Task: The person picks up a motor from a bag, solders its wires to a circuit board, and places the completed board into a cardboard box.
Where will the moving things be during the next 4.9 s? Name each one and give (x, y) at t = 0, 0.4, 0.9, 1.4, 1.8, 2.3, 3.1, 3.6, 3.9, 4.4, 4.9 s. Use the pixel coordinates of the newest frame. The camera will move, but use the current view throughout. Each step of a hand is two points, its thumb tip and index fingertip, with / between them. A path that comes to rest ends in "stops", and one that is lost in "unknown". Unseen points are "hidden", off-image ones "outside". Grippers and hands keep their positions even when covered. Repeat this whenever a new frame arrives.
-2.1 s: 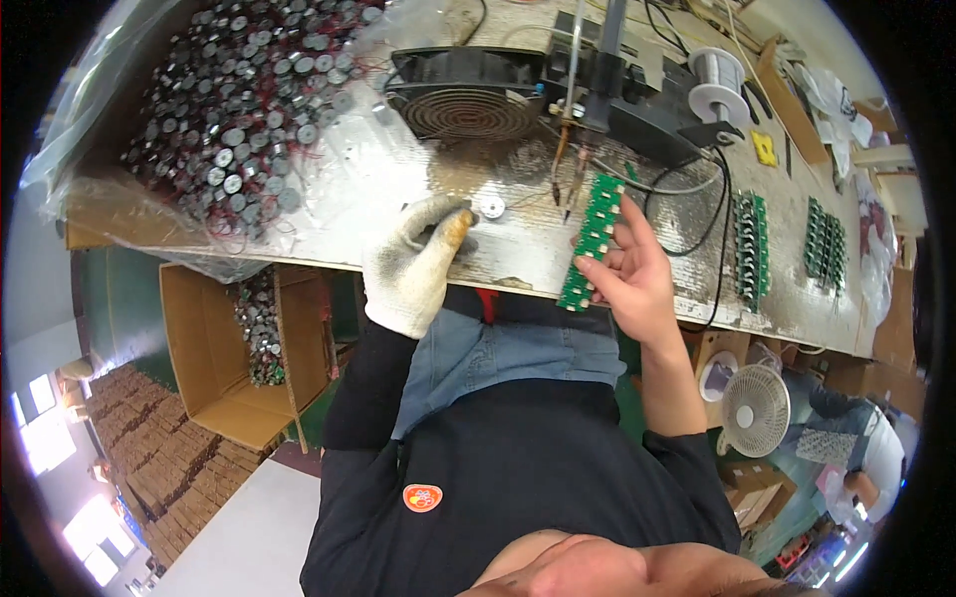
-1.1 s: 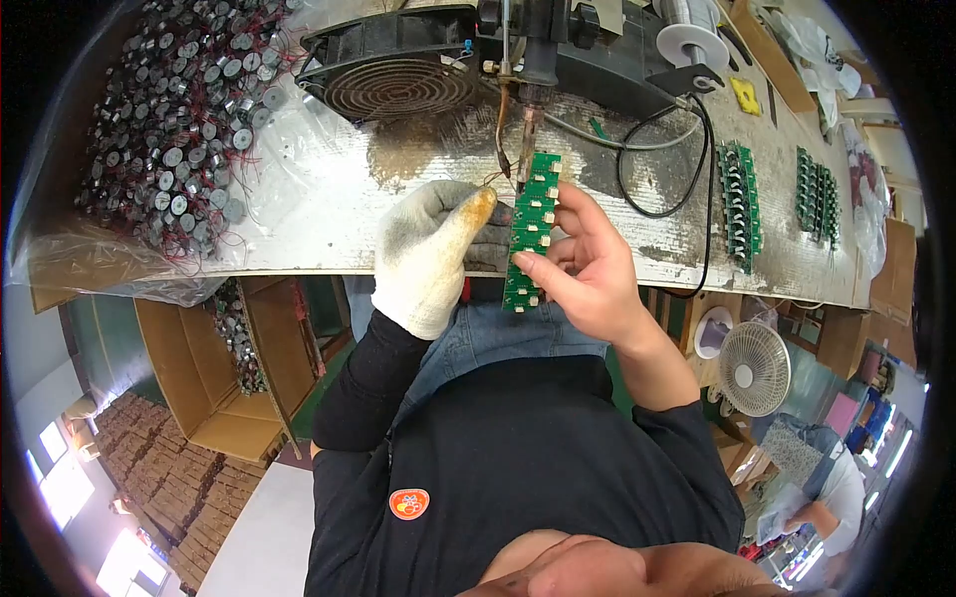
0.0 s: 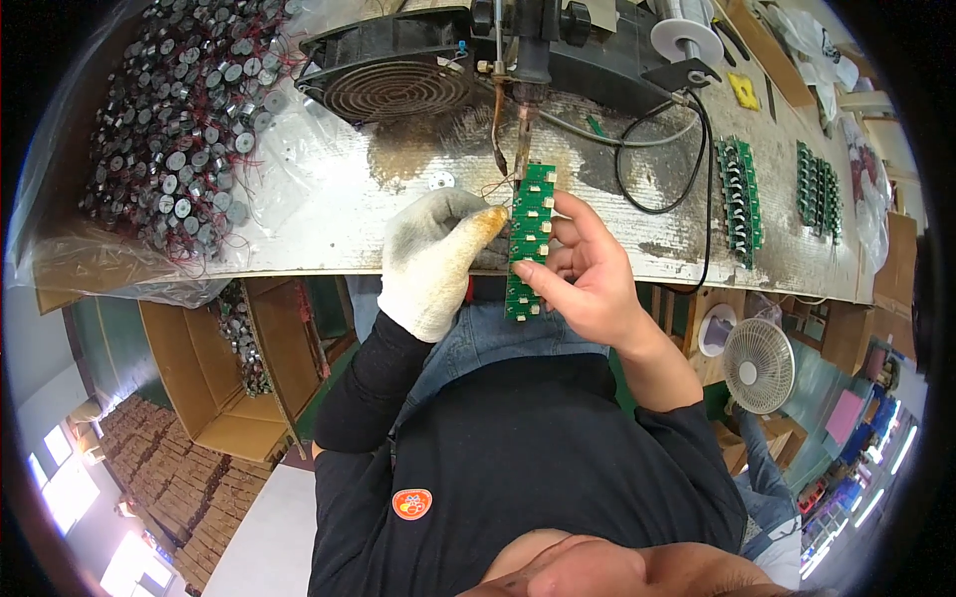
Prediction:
green circuit board strip: (530, 242) (531, 240) (528, 241) (557, 208) (549, 204) (545, 213) (538, 214) (531, 223) (533, 219) (532, 210) (529, 221)
small round motor with wires: hidden hidden hidden hidden (263, 174) (354, 216) hidden hidden hidden hidden hidden
left hand: (489, 212)/(492, 215) (495, 211)/(497, 218) (492, 212)/(497, 219) (323, 179)/(293, 168) (272, 163)/(260, 174) (440, 236)/(427, 217) (449, 213)/(448, 192) (502, 222)/(505, 220) (498, 220)/(500, 223) (489, 210)/(501, 210) (500, 219)/(502, 225)
right hand: (527, 268)/(537, 201) (527, 272)/(538, 193) (522, 270)/(536, 200) (552, 231)/(574, 169) (546, 229)/(563, 164) (541, 239)/(563, 172) (537, 245)/(556, 171) (533, 260)/(548, 175) (534, 256)/(551, 171) (530, 248)/(547, 165) (531, 259)/(547, 178)

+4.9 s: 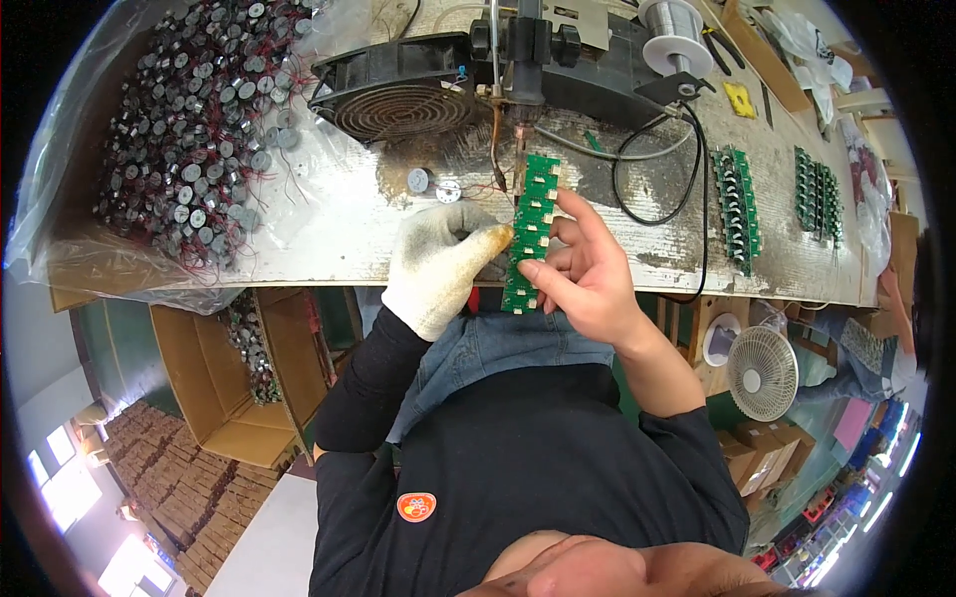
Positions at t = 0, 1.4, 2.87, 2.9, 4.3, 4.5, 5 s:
green circuit board strip: (530, 234) (541, 222) (534, 215) stops
left hand: (502, 233)/(504, 238) (430, 246)/(403, 197) (485, 225)/(486, 225) (487, 222)/(489, 223) (496, 225)/(495, 225) stops

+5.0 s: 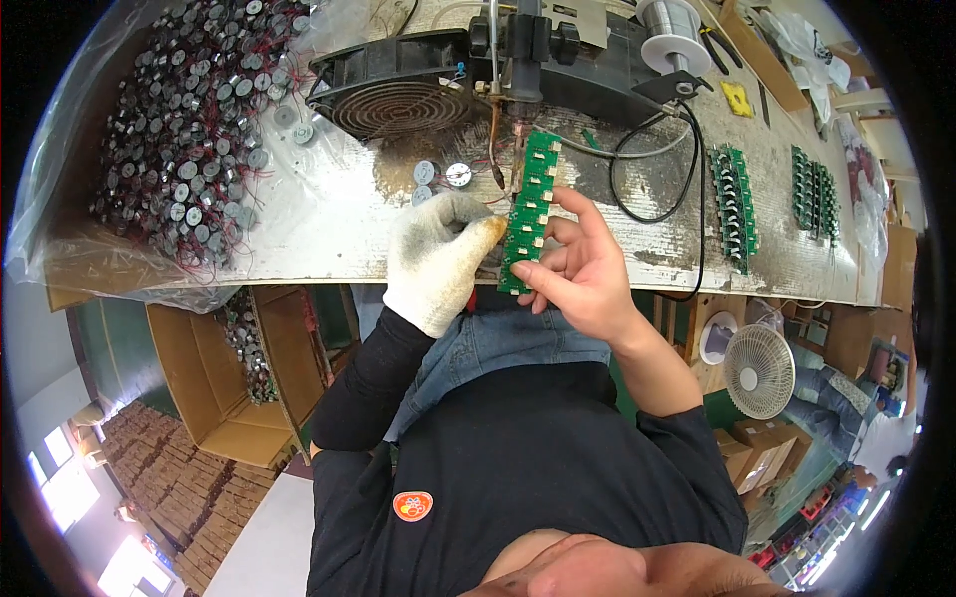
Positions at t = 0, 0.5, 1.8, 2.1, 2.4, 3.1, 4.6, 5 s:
green circuit board strip: (529, 212) (553, 200) (542, 201) (544, 202) (534, 201) stops
small round motor with wires: (459, 175) (459, 175) (459, 175) (459, 175) (459, 175) (459, 170) (478, 161) (482, 161)
small round motor with wires: (424, 173) (424, 173) (424, 173) (424, 173) (424, 173) (431, 168) (442, 163) (442, 163)
small round motor with wires: (421, 196) (421, 196) (421, 196) (421, 196) (421, 196) (429, 189) (440, 185) (440, 185)
small round motor with wires: hidden (322, 137) (355, 195) (377, 200) (408, 219) hidden hidden hidden
left hand: (494, 224)/(495, 227) (339, 159)/(318, 143) (391, 214)/(394, 198) (429, 224)/(435, 218) (488, 240)/(482, 236) (496, 225)/(494, 227) stops
right hand: (525, 270)/(544, 190) (545, 251)/(567, 182) (536, 253)/(553, 183) (538, 253)/(556, 184) (530, 257)/(551, 177) (536, 249)/(555, 166) (534, 252)/(558, 167) (531, 258)/(556, 176)

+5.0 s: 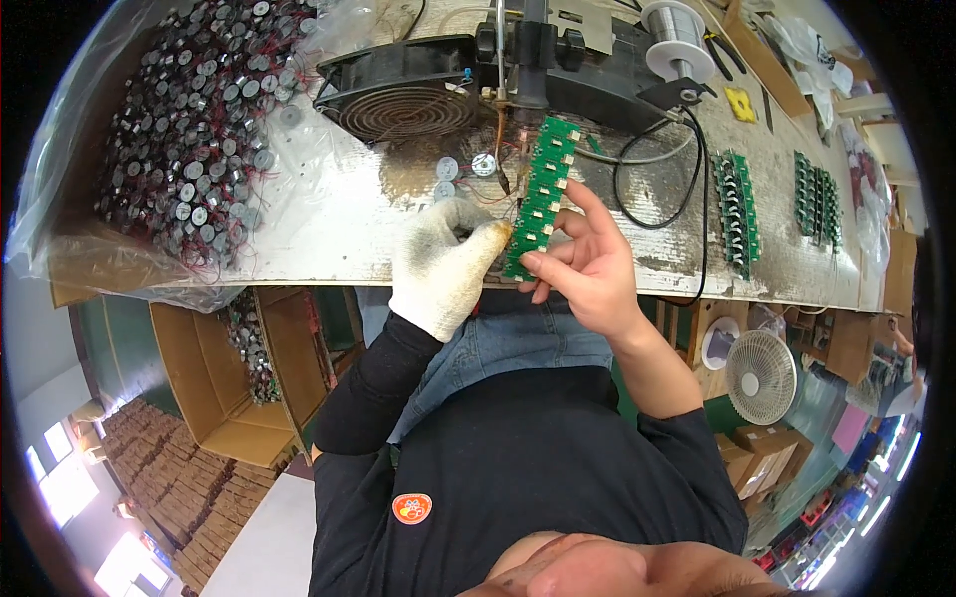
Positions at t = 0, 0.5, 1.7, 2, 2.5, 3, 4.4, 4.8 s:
green circuit board strip: (541, 199) (561, 186) (559, 186) (561, 188) (559, 187) stops
small round motor with wires: hidden hidden (341, 141) (338, 165) (334, 210) (332, 258) (372, 216) (368, 207)
left hand: (499, 229)/(495, 233) (349, 166)/(326, 148) (352, 149)/(325, 147) (376, 162)/(331, 157) (339, 180)/(323, 176) (305, 223)/(289, 214) (430, 243)/(427, 221) (419, 234)/(419, 214)
right hand: (534, 262)/(560, 180) (551, 240)/(577, 168) (552, 239)/(572, 169) (552, 239)/(573, 169) (550, 241)/(572, 169) (549, 240)/(570, 170) stops

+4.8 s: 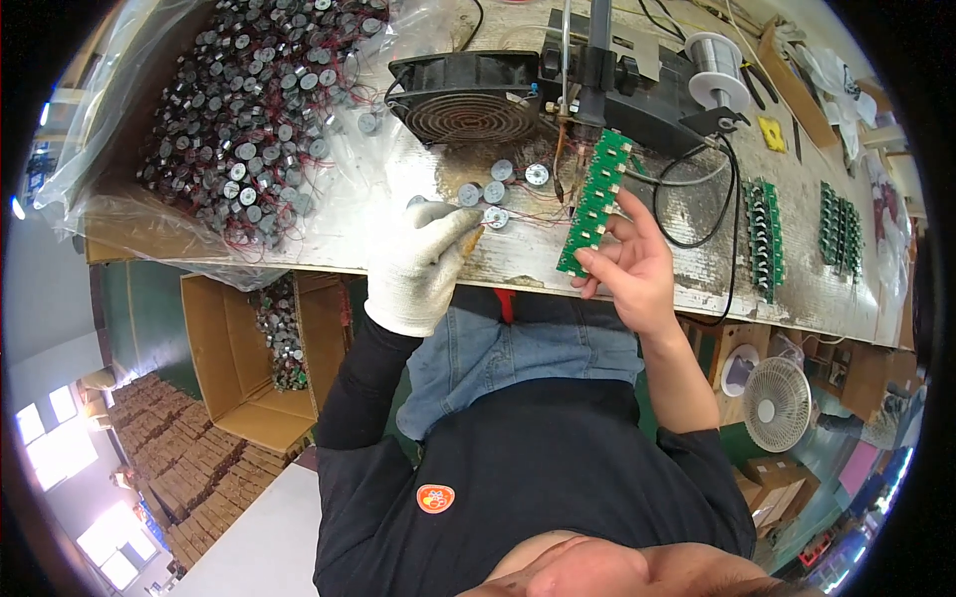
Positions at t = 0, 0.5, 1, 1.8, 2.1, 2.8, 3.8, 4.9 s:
green circuit board strip: (595, 203) (589, 202) (591, 194) (599, 181) (599, 185) (598, 187) (607, 188) (609, 188)
small round motor with wires: (536, 175) (536, 175) (531, 175) (542, 145) stops
small round motor with wires: (502, 170) (502, 170) (501, 170) (524, 163) stops
small round motor with wires: (494, 193) (494, 193) (492, 191) (511, 180) stops
small round motor with wires: (494, 216) (494, 216) (494, 216) (515, 202) stops
small round motor with wires: (418, 204) (470, 224) hidden hidden hidden hidden (478, 218) (478, 218)
small round motor with wires: hidden hidden hidden hidden hidden hidden (367, 105) (385, 227)
left hand: (468, 234)/(470, 215) (537, 252)/(533, 249) (543, 249)/(541, 247) (541, 232)/(541, 233) (542, 238)/(540, 239) (540, 225)/(541, 232) (372, 117)/(361, 106) (354, 182)/(376, 187)
right hand: (586, 256)/(606, 190) (584, 262)/(605, 186) (584, 252)/(607, 179) (585, 241)/(614, 164) (584, 244)/(612, 171) (584, 247)/(615, 171) (594, 240)/(621, 177) (597, 238)/(623, 175)

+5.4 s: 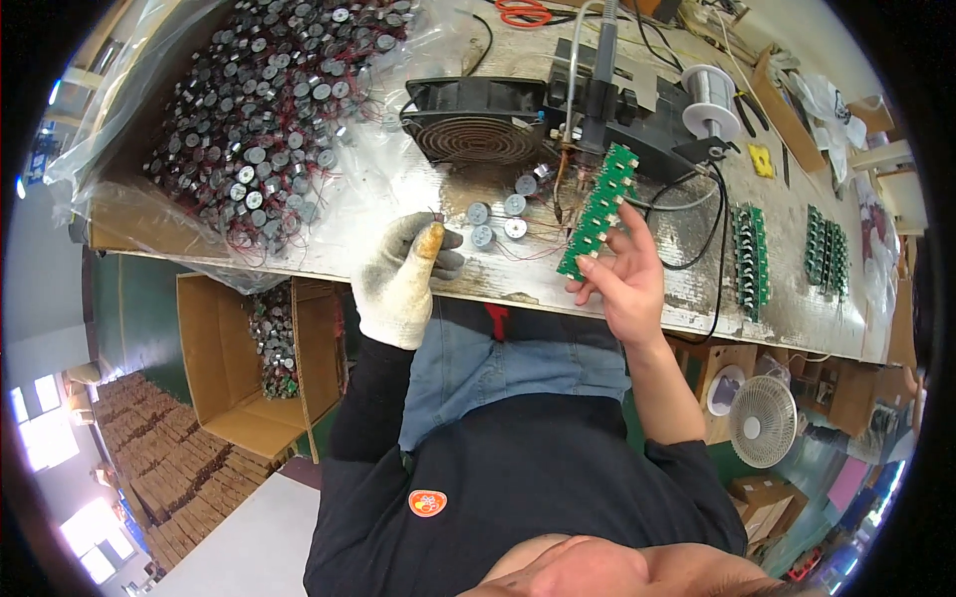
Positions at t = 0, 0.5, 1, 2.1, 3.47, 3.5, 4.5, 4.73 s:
green circuit board strip: (599, 212) (595, 203) (600, 196) (600, 196) (634, 303) (643, 308) (650, 217) (655, 217)
small round motor with wires: (526, 185) (526, 185) (527, 183) (540, 176) (580, 217) (602, 216) hidden hidden
small round motor with wires: (514, 204) (514, 204) (516, 202) (525, 189) (571, 235) (589, 233) hidden hidden
small round motor with wires: (515, 227) (515, 227) (518, 221) (525, 215) (568, 257) (577, 252) hidden hidden
small round motor with wires: (478, 213) (478, 213) (478, 213) (494, 211) (544, 264) (558, 269) hidden hidden
left hand: (435, 234)/(434, 218) (524, 261)/(523, 259) (536, 249)/(542, 252) (541, 247)/(543, 251) (586, 347)/(604, 311) (602, 356)/(622, 313) (676, 240)/(683, 231) (687, 240)/(694, 231)
right hand: (587, 262)/(613, 200) (582, 257)/(610, 193) (586, 249)/(614, 183) (586, 248)/(615, 182) (619, 353)/(648, 277) (624, 362)/(656, 285) (720, 230)/(709, 234) (721, 225)/(707, 222)

